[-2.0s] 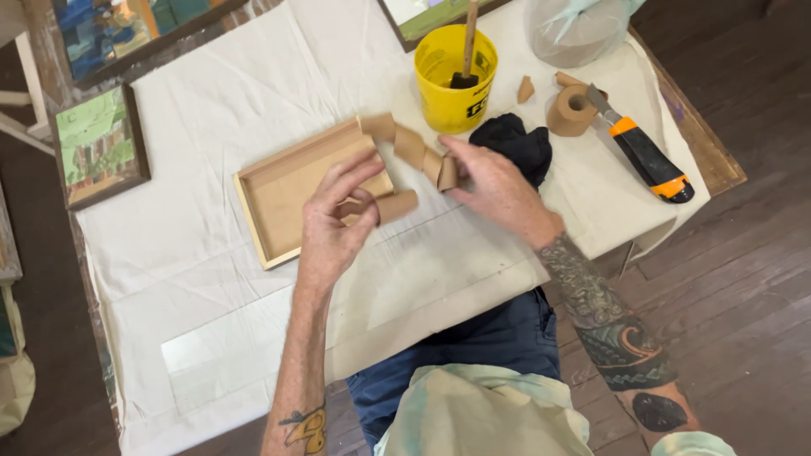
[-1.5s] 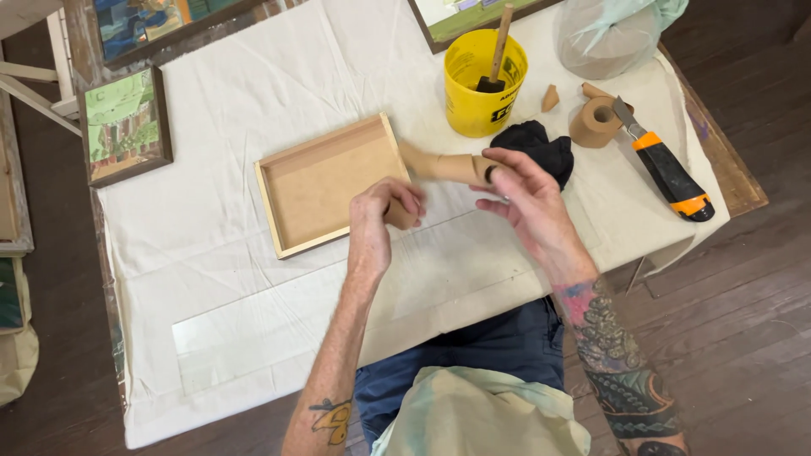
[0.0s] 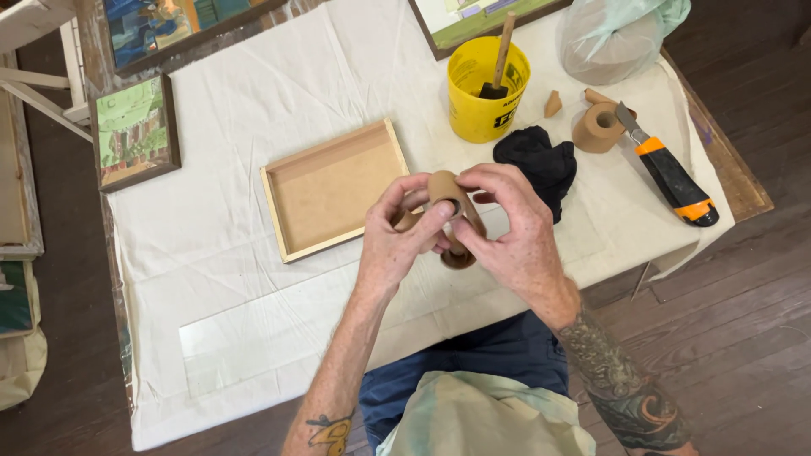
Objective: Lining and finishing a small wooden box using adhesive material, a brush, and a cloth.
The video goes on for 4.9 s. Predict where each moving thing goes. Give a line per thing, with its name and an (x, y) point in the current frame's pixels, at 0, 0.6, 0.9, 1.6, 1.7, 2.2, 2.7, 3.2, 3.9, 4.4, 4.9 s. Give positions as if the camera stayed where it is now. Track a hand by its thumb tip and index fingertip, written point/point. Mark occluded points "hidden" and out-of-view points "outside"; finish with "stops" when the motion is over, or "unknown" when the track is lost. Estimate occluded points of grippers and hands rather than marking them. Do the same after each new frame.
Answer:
long curled brown paper tape strip: (450, 209) (456, 204) (464, 202) (452, 194) (456, 191) (399, 169) (447, 182) (465, 212) (485, 218) (470, 203) (476, 206)
short brown paper tape strip: (405, 220) (404, 220) (412, 225) (373, 219) (366, 219) (383, 222) (402, 227) (410, 224) (432, 231) (418, 222) (417, 224)
left hand: (451, 208)/(438, 177) (455, 228)/(442, 182) (457, 226)/(444, 182) (413, 206)/(400, 165) (404, 203)/(385, 162) (360, 185)/(368, 153) (430, 202)/(417, 163) (459, 239)/(452, 182) (469, 251)/(465, 209) (467, 226)/(443, 176) (461, 218)/(455, 188)
right hand: (449, 216)/(458, 176) (465, 221)/(456, 179) (458, 232)/(469, 180) (489, 230)/(483, 193) (520, 226)/(503, 191) (513, 256)/(509, 231) (440, 217)/(461, 150) (461, 236)/(468, 186) (461, 235)/(472, 211) (463, 225)/(465, 188) (457, 232)/(474, 171)

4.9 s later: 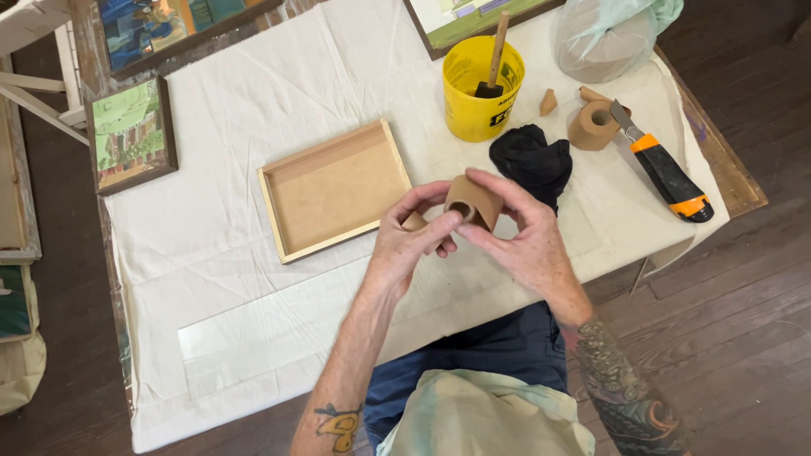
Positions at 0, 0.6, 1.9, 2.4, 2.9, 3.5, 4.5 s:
long curled brown paper tape strip: (473, 204) (483, 224) (486, 219) (463, 195) (467, 203) (444, 188) (435, 156)
left hand: (458, 217)/(452, 186) (469, 258)/(468, 213) (470, 249)/(471, 210) (465, 211)/(454, 186) (461, 230)/(452, 198) (445, 191)/(439, 188) (568, 202)/(571, 192)
right hand: (454, 230)/(470, 169) (483, 237)/(465, 192) (471, 237)/(464, 196) (469, 221)/(478, 180) (468, 220)/(471, 188) (440, 215)/(454, 171) (550, 282)/(576, 209)

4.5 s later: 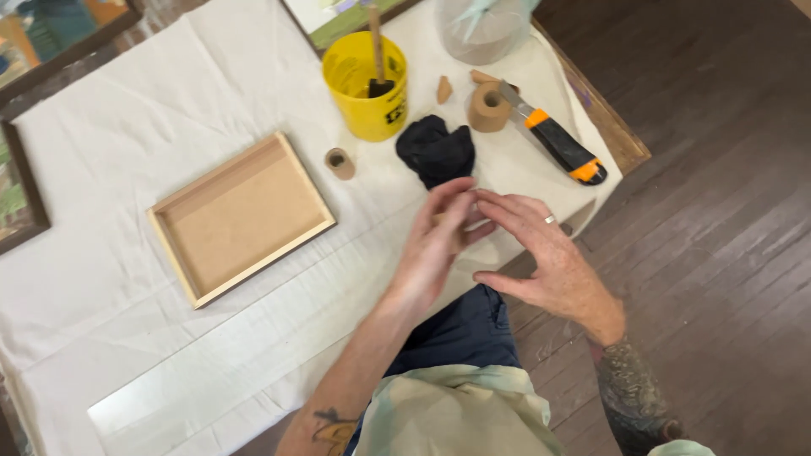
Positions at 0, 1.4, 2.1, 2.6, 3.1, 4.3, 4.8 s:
short brown paper tape strip: hidden (678, 171) (664, 171) (654, 181) (650, 179) (617, 149) (597, 147)
left hand: (468, 193)/(474, 181) (657, 165)/(674, 152) (647, 153)/(657, 143) (642, 161)/(638, 163) (633, 183)/(651, 165) (621, 153)/(620, 123) (596, 127)/(594, 119)
right hand: (466, 277)/(473, 201) (708, 166)/(701, 163) (642, 183)/(682, 155) (635, 192)/(676, 171) (626, 192)/(657, 172) (609, 189)/(624, 173) (594, 191)/(602, 180)

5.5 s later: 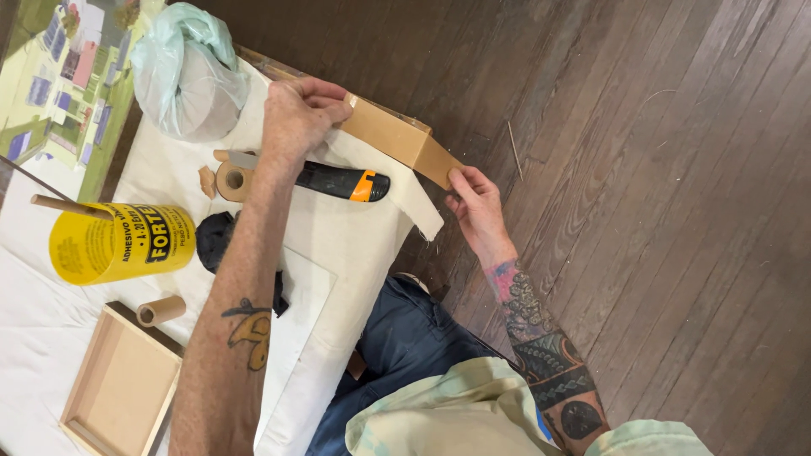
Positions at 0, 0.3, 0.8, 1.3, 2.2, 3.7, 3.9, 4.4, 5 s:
short brown paper tape strip: (398, 138) (378, 128) (358, 125) (354, 125) (432, 172) (481, 173) (417, 219) (251, 399) (242, 419)
left hand: (349, 110)/(347, 98) (322, 96)/(320, 87) (291, 89)/(291, 81) (289, 89)/(291, 81) (401, 145)/(405, 142) (423, 150)/(421, 145) (318, 242)/(308, 224) outside (109, 402)/(2, 382)
right hand: (453, 174)/(453, 173) (438, 163)/(439, 163) (421, 154)/(428, 160) (420, 153)/(424, 158) (473, 199)/(472, 201) (539, 194)/(546, 184) (497, 201)/(518, 197) (230, 399)/(217, 405) (59, 246)/(50, 240)

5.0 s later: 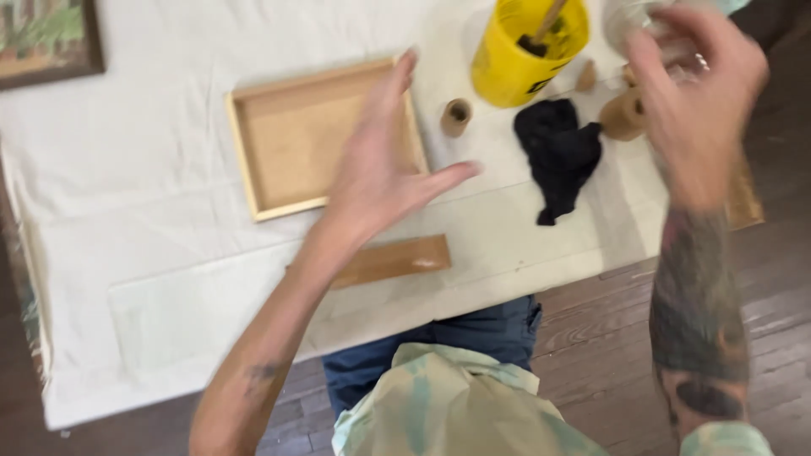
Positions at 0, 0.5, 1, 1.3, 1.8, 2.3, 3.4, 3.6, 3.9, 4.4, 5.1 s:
short brown paper tape strip: (378, 261) (378, 261) (378, 261) (378, 261) (378, 261) (378, 261) (378, 261) (378, 261) (381, 253) (372, 257) (346, 262)
yellow plastic cup: (528, 47) (536, 49) (543, 66) (536, 61) (531, 60) (534, 58) (496, 56) (475, 87) stops
black foam brush with wooden handle: (545, 25) (545, 31) (580, 25) (564, 36) (553, 41) (570, 29) (635, 74) (525, 194) (362, 270) (351, 268) (362, 266)
left hand: (483, 171)/(410, 51) (537, 106)/outside (533, 125)/(542, 17) (535, 119)/(535, 14) (527, 112)/(522, 10) (529, 114)/(529, 17) (510, 102)/(438, 25) (333, 195)/(322, 175) (306, 286)/(311, 276) stops
right hand: (635, 29)/(640, 19) (533, 42)/(546, 20) (561, 26)/(604, 24) (546, 42)/(581, 30) (541, 49)/(562, 51) (554, 25)/(588, 7) (683, 101)/(664, 100) (541, 178)/(541, 160) (375, 259)/(388, 251) (358, 260)/(371, 250) (364, 257)/(378, 251)

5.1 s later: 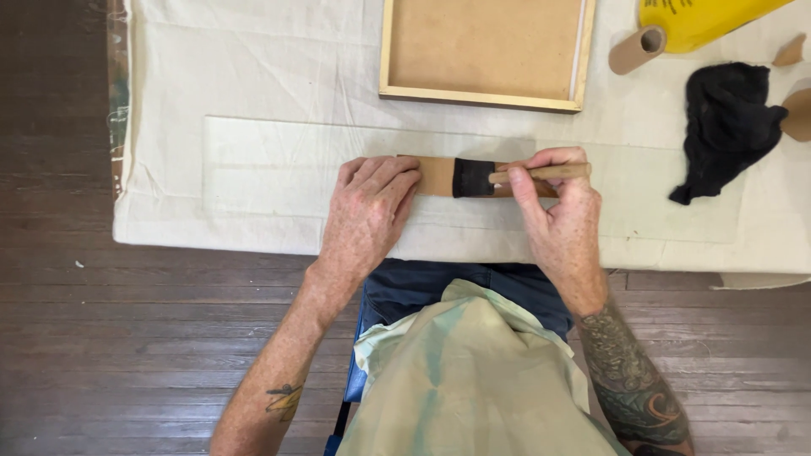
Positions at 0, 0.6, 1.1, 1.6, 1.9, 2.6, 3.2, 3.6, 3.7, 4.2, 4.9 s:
short brown paper tape strip: (450, 177) (487, 182) (475, 182) (485, 180) (469, 178) (487, 187) (471, 190) (477, 193) (479, 189) (476, 193) (474, 186)
black foam brush with wooden handle: (512, 176) (632, 191) (487, 180) (628, 182) (545, 175) (747, 172) (436, 176) (402, 156) (422, 151) (398, 154) hidden
left hand: (415, 187)/(422, 176) (417, 186)/(423, 179) (411, 183)/(414, 177) (414, 181)/(417, 175) (412, 182)/(419, 176) (438, 201)/(435, 189) (554, 247)/(519, 202) (551, 249)/(510, 197) (551, 247)/(509, 193) (550, 250)/(514, 194) (505, 227)/(517, 186)
right hand: (513, 168)/(529, 167) (642, 180)/(658, 182) (481, 176)/(496, 165) (633, 173)/(648, 169) (541, 176)/(549, 167) (760, 155)/(768, 153) (413, 186)/(442, 165) (384, 174)/(406, 158) (405, 173)/(436, 154) (382, 174)/(418, 160) unknown

